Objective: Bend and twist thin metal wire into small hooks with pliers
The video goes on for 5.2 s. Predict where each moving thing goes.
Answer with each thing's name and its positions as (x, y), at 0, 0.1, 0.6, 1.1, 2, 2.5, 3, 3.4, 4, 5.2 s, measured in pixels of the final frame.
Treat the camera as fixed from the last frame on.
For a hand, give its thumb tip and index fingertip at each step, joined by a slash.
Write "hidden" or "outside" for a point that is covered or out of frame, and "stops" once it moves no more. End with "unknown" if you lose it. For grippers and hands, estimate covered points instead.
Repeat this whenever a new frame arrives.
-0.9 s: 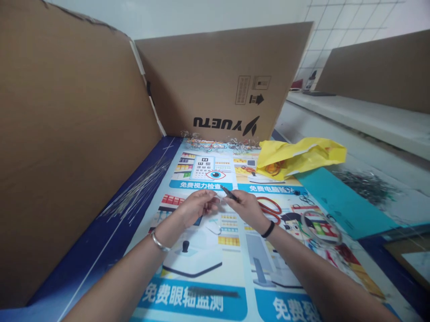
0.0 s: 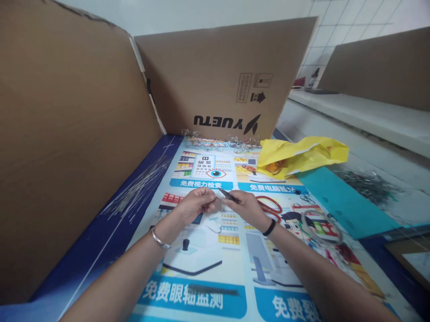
left hand: (216, 195)/(214, 198) (217, 198)/(214, 195) (217, 199)/(212, 194) (212, 192)/(205, 189) (214, 197)/(209, 194) stops
right hand: (225, 200)/(232, 205) (225, 200)/(231, 205) (226, 199)/(231, 205) (225, 204)/(227, 196) (227, 203)/(232, 201) (228, 201)/(232, 199) (230, 201)/(232, 200) (225, 203)/(230, 205) (225, 203)/(231, 204) (228, 199)/(233, 200)

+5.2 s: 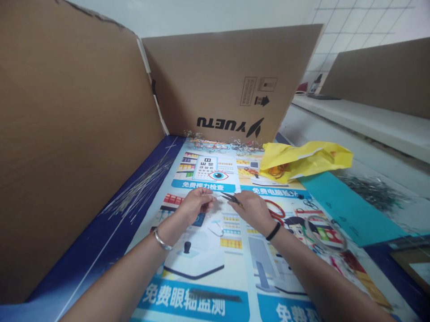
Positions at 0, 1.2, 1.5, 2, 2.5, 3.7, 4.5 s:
thin metal wire piece: (218, 198) (219, 202) (220, 202) (220, 203) (216, 204) (214, 210) (222, 202)
left hand: (215, 198)/(212, 194) (219, 198)/(212, 199) (219, 198)/(212, 199) (222, 201)/(211, 199) (215, 192)/(204, 192) (217, 194)/(207, 195) (222, 202)/(212, 198)
right hand: (231, 201)/(236, 203) (231, 205)/(238, 210) (231, 205)/(238, 211) (229, 205)/(235, 212) (223, 206)/(234, 208) (218, 212)/(232, 211) (232, 203)/(237, 206)

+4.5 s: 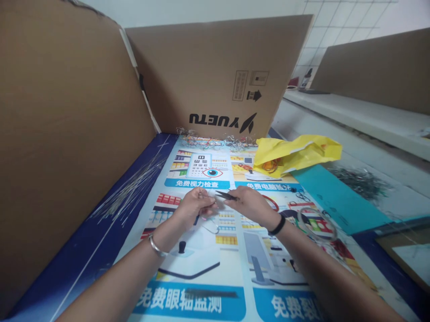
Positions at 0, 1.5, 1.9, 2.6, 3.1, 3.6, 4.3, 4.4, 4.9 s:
black needle-nose pliers: (229, 197) (227, 200) (227, 197) (228, 199) (228, 200) (226, 201) (222, 202) stops
left hand: (216, 200)/(206, 196) (218, 202)/(214, 204) (216, 199)/(213, 199) (216, 197)/(210, 200) (219, 200)/(211, 202) (214, 198)/(208, 198) stops

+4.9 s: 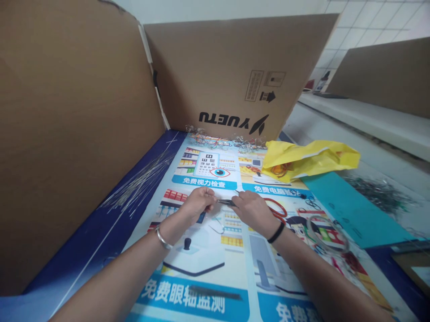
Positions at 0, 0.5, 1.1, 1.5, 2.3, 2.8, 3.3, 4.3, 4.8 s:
left hand: (219, 200)/(214, 196) (218, 196)/(211, 195) (219, 198)/(212, 196) (219, 196)/(211, 195) (220, 193)/(213, 193) (219, 191)/(214, 191) (215, 189)/(212, 190) (212, 186)/(212, 190) (219, 192)/(211, 194)

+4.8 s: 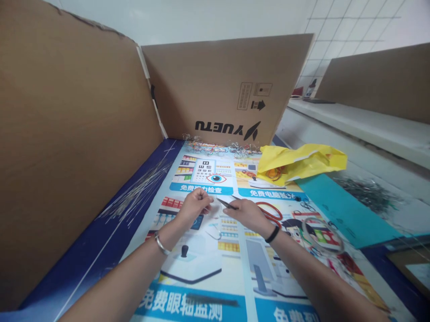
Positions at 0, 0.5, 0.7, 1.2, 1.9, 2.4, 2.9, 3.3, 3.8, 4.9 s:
black needle-nose pliers: (228, 206) (228, 205) (227, 205) (227, 204) (229, 201) (227, 202) (227, 204) (222, 206) (207, 230) (226, 231)
thin metal wire piece: (214, 202) (215, 201) (216, 201) (218, 205) (220, 205) (220, 206) (220, 207) (207, 198) (204, 197) (208, 200)
left hand: (214, 197)/(207, 199) (214, 200)/(214, 199) (214, 200)/(214, 199) (216, 202)/(215, 205) (217, 205)/(215, 208) (216, 207)/(215, 209) (219, 208)/(217, 208) (205, 192)/(202, 191) (202, 191)/(201, 191) (202, 187)/(206, 193)
right hand: (225, 210)/(234, 217) (225, 210)/(234, 217) (225, 209)/(234, 216) (224, 208)/(229, 214) (226, 207)/(232, 212) (224, 209)/(231, 213) (223, 208)/(229, 213) (218, 212)/(221, 209) (206, 237)/(215, 231) (229, 231)/(235, 232)

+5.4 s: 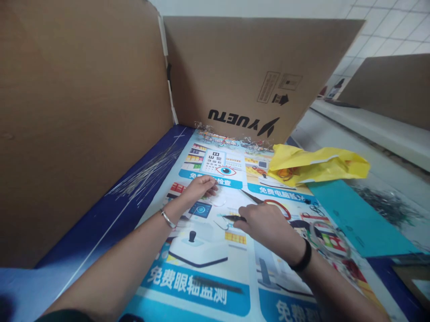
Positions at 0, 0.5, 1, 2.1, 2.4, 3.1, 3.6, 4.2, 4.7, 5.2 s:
black needle-nose pliers: (236, 218) (237, 222) (236, 222) (231, 220) (236, 218) (242, 192) (241, 192) (238, 195) stops
thin metal wire piece: (220, 190) (219, 191) (220, 190) (221, 194) (222, 194) (235, 195) (232, 194) (226, 192) (226, 196) (223, 197)
left hand: (218, 181)/(218, 187) (217, 182)/(217, 187) (217, 183)/(218, 187) (218, 188)/(221, 191) (219, 189)/(221, 193) (235, 190)/(237, 196) (228, 189)/(227, 191) (222, 180)/(219, 185) (225, 184)/(222, 189) (226, 186)/(223, 194)
right hand: (238, 221)/(246, 222) (237, 224)/(245, 226) (238, 224)/(246, 226) (236, 225)/(241, 227) (237, 221)/(246, 224) (239, 194)/(241, 198) (238, 196)/(240, 197) (238, 200)/(245, 200) stops

